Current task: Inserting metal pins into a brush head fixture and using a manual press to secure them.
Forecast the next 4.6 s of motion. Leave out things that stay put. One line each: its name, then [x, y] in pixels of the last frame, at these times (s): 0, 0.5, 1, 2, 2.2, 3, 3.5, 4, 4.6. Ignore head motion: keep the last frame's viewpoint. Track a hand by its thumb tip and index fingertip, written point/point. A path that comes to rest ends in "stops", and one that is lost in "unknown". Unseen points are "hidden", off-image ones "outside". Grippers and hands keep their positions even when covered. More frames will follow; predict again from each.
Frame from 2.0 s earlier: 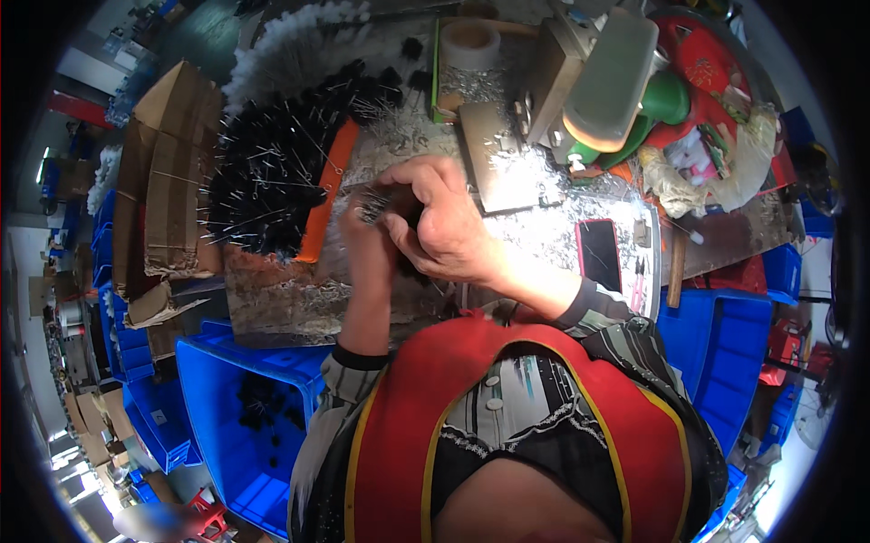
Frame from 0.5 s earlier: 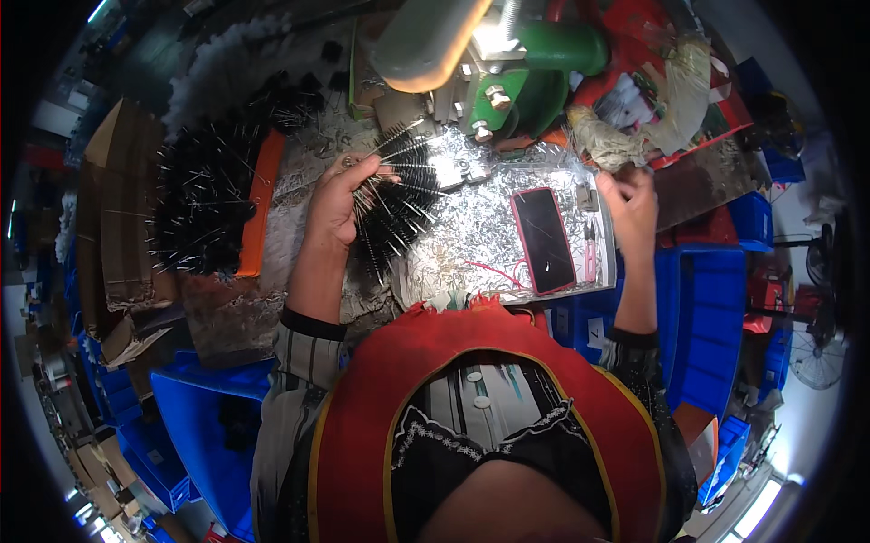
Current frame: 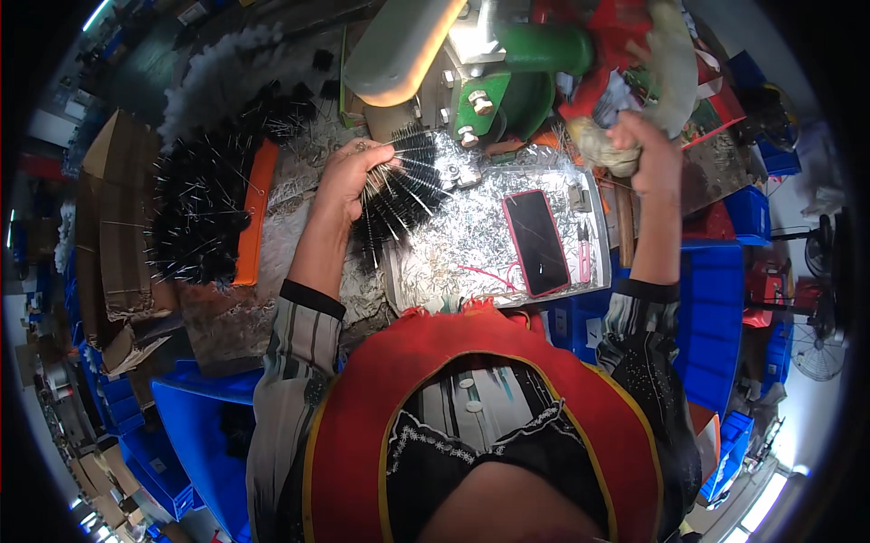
bundle of black wire-stem brushes: [397, 183] [402, 177] [392, 173] [390, 168] stops
right hand: [630, 109]/[633, 119] [626, 114]/[622, 117] [662, 63]/[653, 72] [646, 91]/[650, 105] [650, 84]/[658, 107] [655, 78]/[662, 97] [628, 120]/[626, 114] [649, 95]/[650, 104] [651, 80]/[650, 91]

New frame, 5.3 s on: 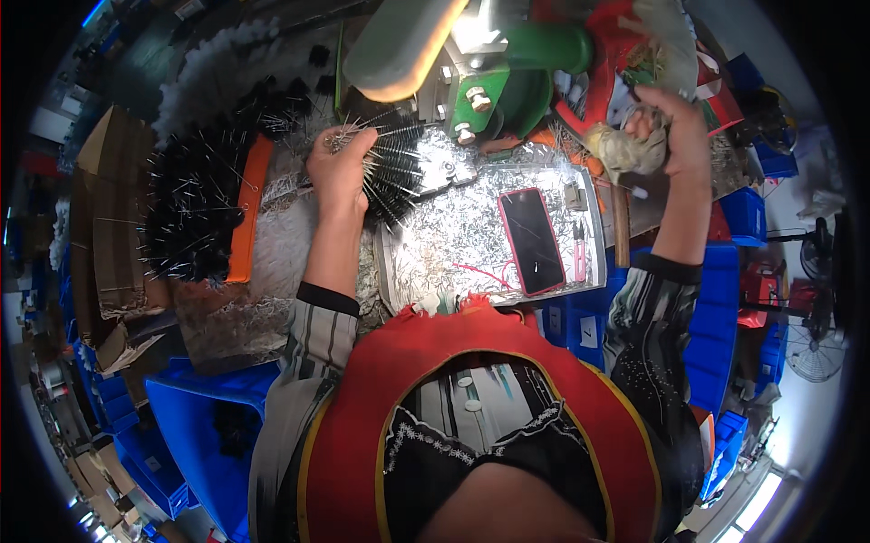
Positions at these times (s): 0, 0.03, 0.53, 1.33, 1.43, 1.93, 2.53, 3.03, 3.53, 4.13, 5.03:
left hand: [372, 134]/[354, 129] [373, 132]/[356, 127] [375, 130]/[357, 125] [374, 136]/[358, 129] [376, 135]/[360, 129] [376, 120]/[356, 119] [383, 129]/[367, 125] [369, 125]/[353, 124] [382, 129]/[370, 127] [382, 128]/[368, 125] [388, 132]/[373, 131]
right hand: [641, 86]/[640, 96] [645, 81]/[644, 94] [613, 124]/[612, 119] [649, 94]/[640, 110] [619, 122]/[617, 125] [645, 85]/[643, 101] [613, 124]/[608, 122] [648, 81]/[644, 88] [625, 113]/[622, 107] [611, 123]/[607, 121] [619, 119]/[613, 114]

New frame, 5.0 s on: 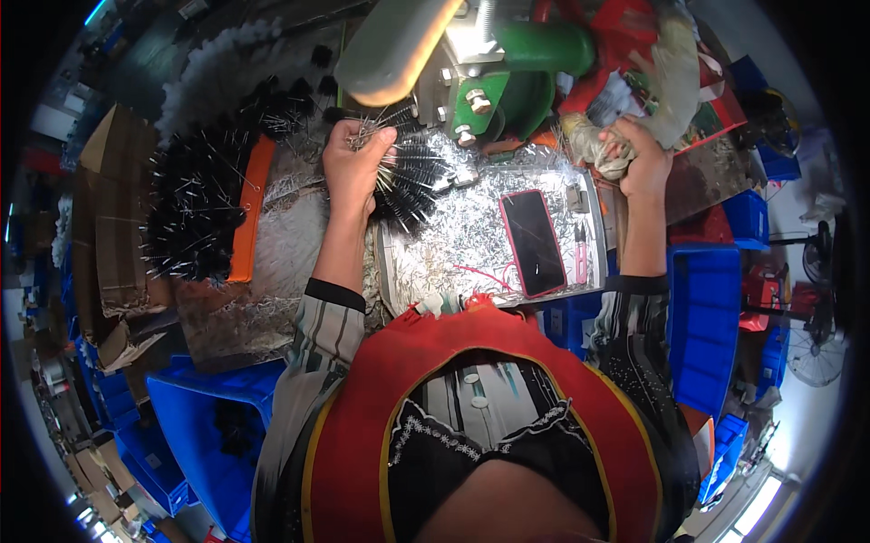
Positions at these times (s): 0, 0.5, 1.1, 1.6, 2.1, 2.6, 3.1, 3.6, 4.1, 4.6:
bundle of black wire-stem brushes: [397, 160] [399, 155] [389, 158] [394, 153] [380, 151] [377, 151] [372, 148] [354, 166] [331, 259] [312, 263]
left hand: [390, 131]/[375, 130] [387, 121]/[368, 123] [379, 131]/[360, 124] [384, 123]/[366, 120] [361, 127]/[346, 129] [352, 135]/[338, 137] [353, 132]/[338, 134] [341, 153]/[328, 152] [336, 222]/[335, 208] [278, 234]/[275, 228]
right hand: [622, 119]/[616, 115] [647, 89]/[643, 98] [637, 105]/[631, 111] [607, 130]/[605, 126] [633, 109]/[628, 109] [637, 110]/[630, 113] [620, 123]/[615, 122] [532, 186]/[544, 188] [348, 229]/[339, 218] [266, 185]/[287, 187]

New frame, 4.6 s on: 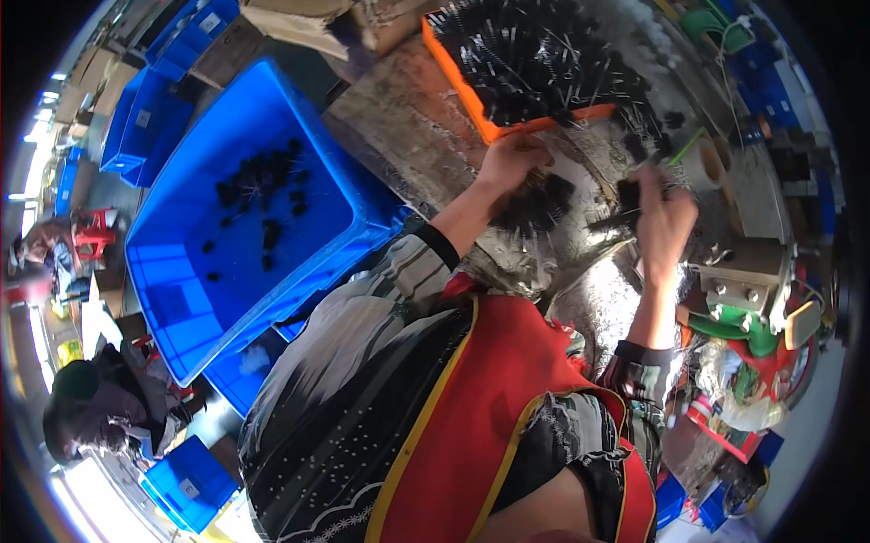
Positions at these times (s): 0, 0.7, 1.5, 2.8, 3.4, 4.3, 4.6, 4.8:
bundle of black wire-stem brushes: [533, 200] [541, 203] [571, 200] [649, 250] [654, 249] [656, 253] [657, 257] [659, 251]
left hand: [548, 155]/[547, 148] [551, 167]/[548, 159] [584, 199]/[580, 187] [666, 234]/[669, 227] [668, 234]/[671, 225] [670, 233]/[672, 220] stops
right hand: [645, 164]/[635, 175] [530, 240]/[553, 217] [546, 239]/[572, 215] [752, 396]/[745, 395] [732, 389]/[729, 389] [759, 396]/[752, 400] [723, 387]/[722, 384] [740, 390]/[734, 388]

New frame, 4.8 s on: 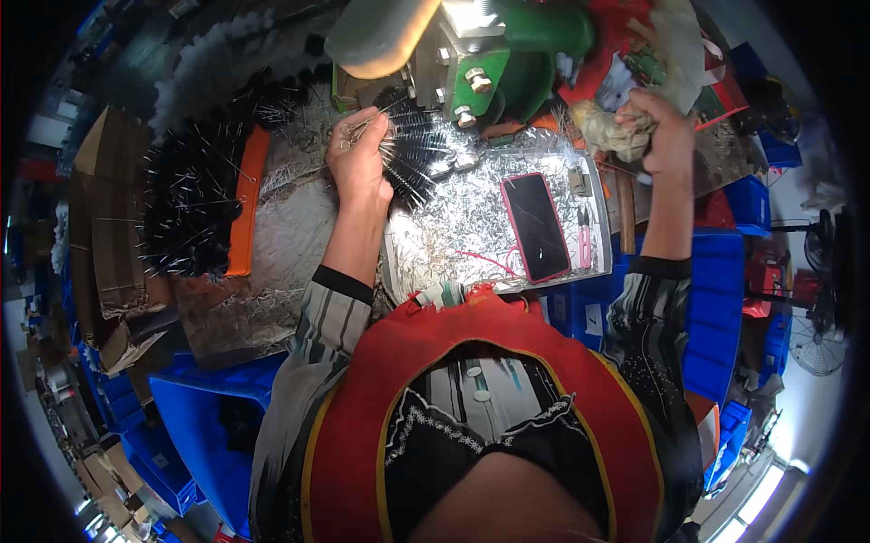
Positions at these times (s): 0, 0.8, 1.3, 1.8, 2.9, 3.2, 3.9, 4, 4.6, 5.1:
bundle of black wire-stem brushes: [405, 141] [402, 133] [413, 146] [403, 140] [391, 131] [394, 131] [393, 125] [393, 124] [403, 136] [400, 130]
left hand: [385, 117]/[374, 111] [375, 115]/[363, 111] [398, 120]/[376, 107] [389, 115]/[371, 102] [369, 108]/[355, 105] [376, 106]/[360, 102] [375, 97]/[362, 88] [373, 96]/[363, 87] [398, 112]/[375, 95] [384, 112]/[372, 101]
right hand: [638, 88]/[633, 94] [656, 73]/[654, 81] [622, 105]/[618, 110] [636, 96]/[630, 100] [660, 52]/[660, 66] [616, 114]/[614, 118] [658, 56]/[662, 71] [660, 56]/[664, 70] [633, 97]/[629, 101] [617, 106]/[614, 108]

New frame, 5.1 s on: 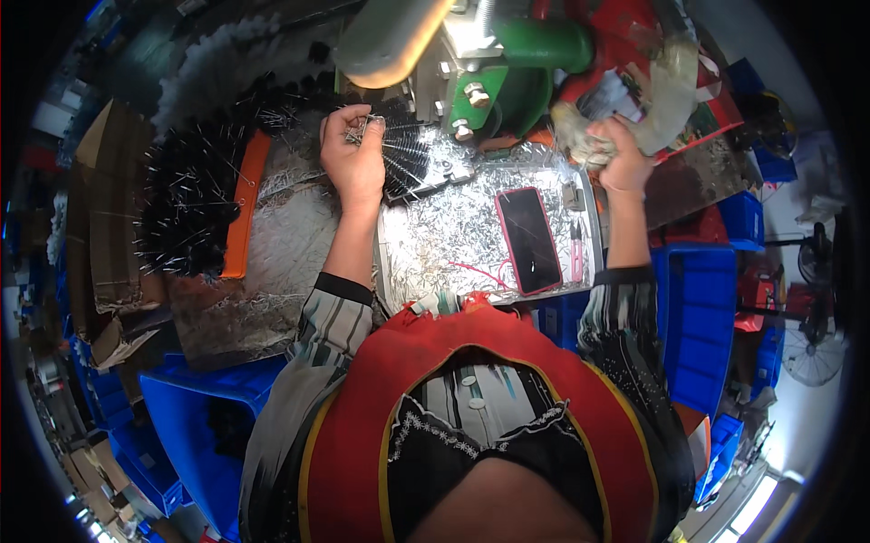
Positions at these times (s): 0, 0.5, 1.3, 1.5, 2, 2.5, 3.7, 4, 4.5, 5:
bundle of black wire-stem brushes: [391, 143] [391, 146] [393, 148] [390, 139] [365, 159] [195, 274] hidden hidden hidden hidden
red press handwheel with cloth-wrapped rim: [629, 76] [617, 70] [620, 72] [631, 74] [619, 61] stops
small bundle of black wire-stem brushes: hidden hidden hidden hidden hidden hidden [329, 245] [332, 246] [326, 246] [355, 234]
handful of black wire-stem brushes: hidden hidden hidden hidden hidden [277, 107] [259, 114] [275, 105] [277, 132] hidden
left hand: [377, 125]/[364, 114] [374, 121]/[363, 111] [371, 119]/[364, 109] [369, 125]/[362, 112] [353, 148]/[339, 140] [207, 302]/[192, 302] [317, 224]/[322, 218] [324, 227]/[325, 222] [318, 225]/[314, 210] [362, 233]/[337, 168]
right hand: [606, 118]/[603, 120] [635, 93]/[631, 102] [633, 104]/[628, 112] [608, 124]/[604, 126] [417, 215]/[438, 201] [335, 282]/[336, 276] [282, 125]/[303, 104] [292, 128]/[302, 118] [329, 137]/[347, 140] [342, 208]/[356, 216]

